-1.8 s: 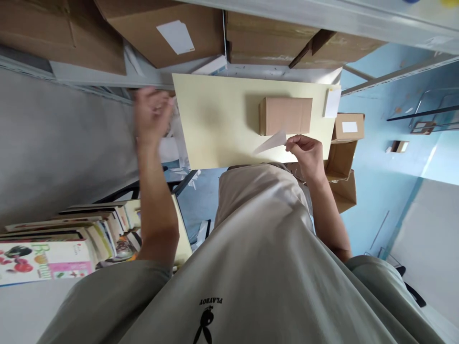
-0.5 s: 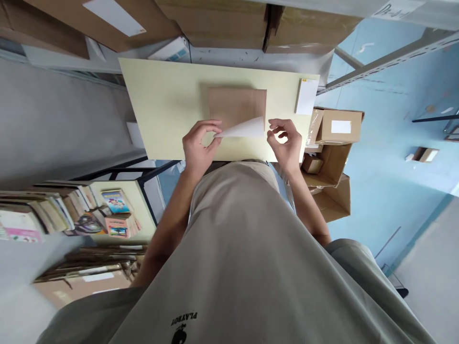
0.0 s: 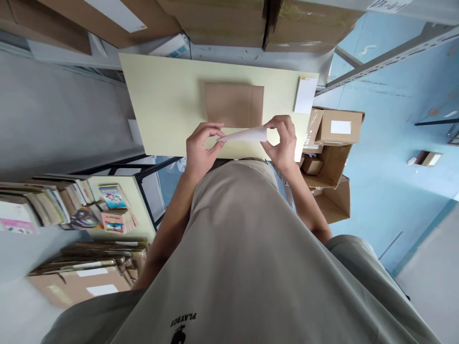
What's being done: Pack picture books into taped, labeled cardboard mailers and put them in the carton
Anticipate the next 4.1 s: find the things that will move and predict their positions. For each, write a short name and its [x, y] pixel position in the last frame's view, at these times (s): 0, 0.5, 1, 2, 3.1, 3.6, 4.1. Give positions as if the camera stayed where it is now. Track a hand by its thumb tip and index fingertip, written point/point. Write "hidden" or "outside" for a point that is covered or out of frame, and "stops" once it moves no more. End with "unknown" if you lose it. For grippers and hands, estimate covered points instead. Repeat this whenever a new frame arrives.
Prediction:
white adhesive label: [245, 135] [240, 132] [223, 125] [236, 108] stops
left hand: [225, 138]/[222, 137] [226, 135]/[221, 125] [212, 127]/[198, 102] [221, 105]/[217, 103] [220, 104]/[220, 101] [222, 106]/[220, 101] [227, 106]/[218, 94]
right hand: [259, 133]/[260, 127] [254, 141]/[259, 139] [242, 147]/[247, 149] [248, 108]/[256, 113] [252, 103]/[252, 107] [253, 105]/[254, 110] [248, 102]/[255, 105]

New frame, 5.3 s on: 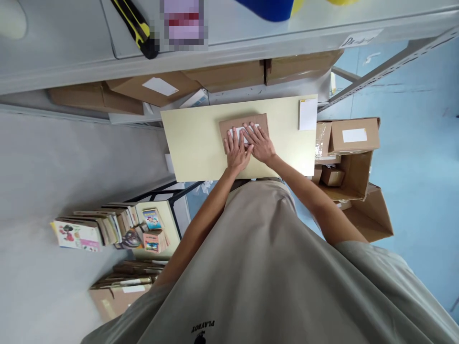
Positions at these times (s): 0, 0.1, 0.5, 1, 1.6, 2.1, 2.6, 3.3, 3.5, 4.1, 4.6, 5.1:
white adhesive label: [244, 134] [243, 135] [242, 134] [245, 134] [268, 179] [296, 199] [367, 193] [347, 206] [347, 206] hidden hidden hidden
small brown cardboard mailer: [244, 132] [244, 132] [243, 133] [243, 132] [268, 174] [295, 193] [363, 189] [344, 206] [344, 206] hidden hidden hidden
left hand: [253, 144]/[243, 130] [253, 144]/[241, 130] [248, 146]/[237, 133] [236, 158]/[221, 142] [249, 173]/[247, 169] [276, 190]/[272, 187] [353, 197]/[342, 196] [289, 194]/[286, 190] [257, 206]/[258, 194] [144, 265]/[154, 247] [110, 263]/[120, 253] [100, 248]/[111, 242]
right hand: [244, 143]/[241, 129] [244, 146]/[239, 132] [243, 141]/[241, 125] [263, 149]/[270, 136] [290, 171]/[288, 173] [315, 196]/[314, 189] [380, 182]/[378, 178] [327, 183]/[318, 172] [276, 194]/[272, 179] [156, 249]/[161, 236] [96, 250]/[115, 231] [79, 235]/[103, 218]

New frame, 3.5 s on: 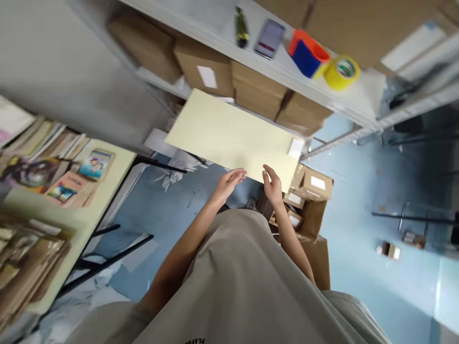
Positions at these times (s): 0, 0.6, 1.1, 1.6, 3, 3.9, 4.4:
dark book with dragon cover: [30, 173] [30, 173] [30, 173] [30, 173] hidden outside outside
left hand: [244, 172]/[245, 171] [77, 173]/[101, 169] outside/[23, 166] outside/[15, 155] unknown
right hand: [263, 169]/[260, 166] [111, 164]/[120, 163] [16, 134]/[54, 138] outside/[43, 126] outside/[37, 157] outside outside

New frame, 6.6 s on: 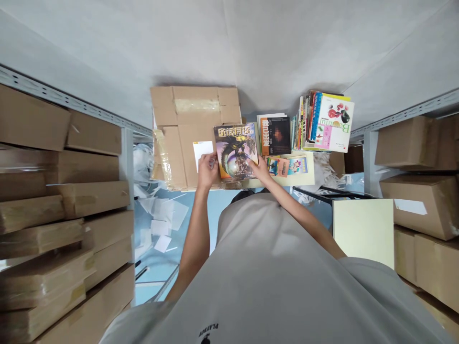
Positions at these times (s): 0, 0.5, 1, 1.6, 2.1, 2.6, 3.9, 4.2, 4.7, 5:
dark book with dragon cover: [237, 151] [236, 151] [239, 151] [241, 152] [241, 152] [302, 171] outside [457, 292] outside outside
left hand: [215, 162]/[217, 154] [216, 162]/[218, 153] [215, 163]/[218, 153] [214, 166]/[219, 155] [212, 162]/[217, 154] [281, 172]/[279, 174] [451, 306]/[450, 289] outside/[427, 263] [457, 285]/[441, 271] outside/[456, 272]

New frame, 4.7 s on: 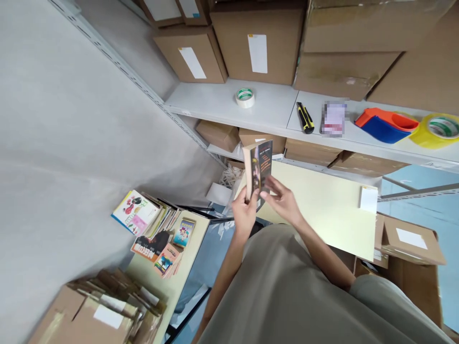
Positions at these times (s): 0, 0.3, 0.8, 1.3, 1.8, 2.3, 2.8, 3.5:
dark book with dragon cover: [259, 170] [271, 178] [265, 178] [273, 178] [276, 185] [273, 178] [269, 180] [257, 182]
left hand: [260, 190]/[259, 188] [263, 191]/[260, 178] [254, 183]/[253, 181] unknown
right hand: [261, 192]/[266, 176] [276, 180]/[273, 179] [277, 180]/[277, 170] [282, 179]/[279, 177] [285, 192]/[282, 182] [294, 188]/[298, 157] [288, 188]/[291, 190] [283, 182]/[271, 183]

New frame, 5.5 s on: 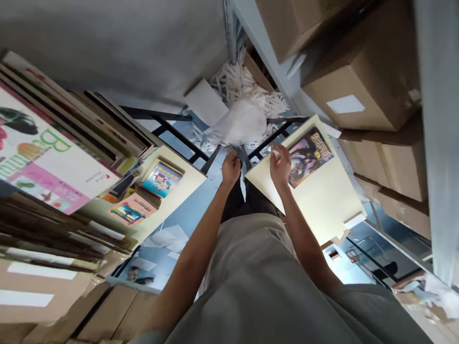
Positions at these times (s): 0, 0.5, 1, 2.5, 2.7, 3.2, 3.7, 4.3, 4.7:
white foam wrapping sleeve: [242, 122] [242, 122] [242, 122] [235, 118] [222, 101] [221, 132] [236, 130] [237, 130] [238, 134]
left hand: [239, 158]/[237, 151] [234, 138]/[233, 136] [239, 133]/[238, 132] [226, 133]/[220, 125] [228, 131]/[220, 121] [254, 153]/[238, 137] unknown
right hand: [272, 152]/[269, 147] [247, 113]/[248, 117] [249, 120]/[250, 120] unknown

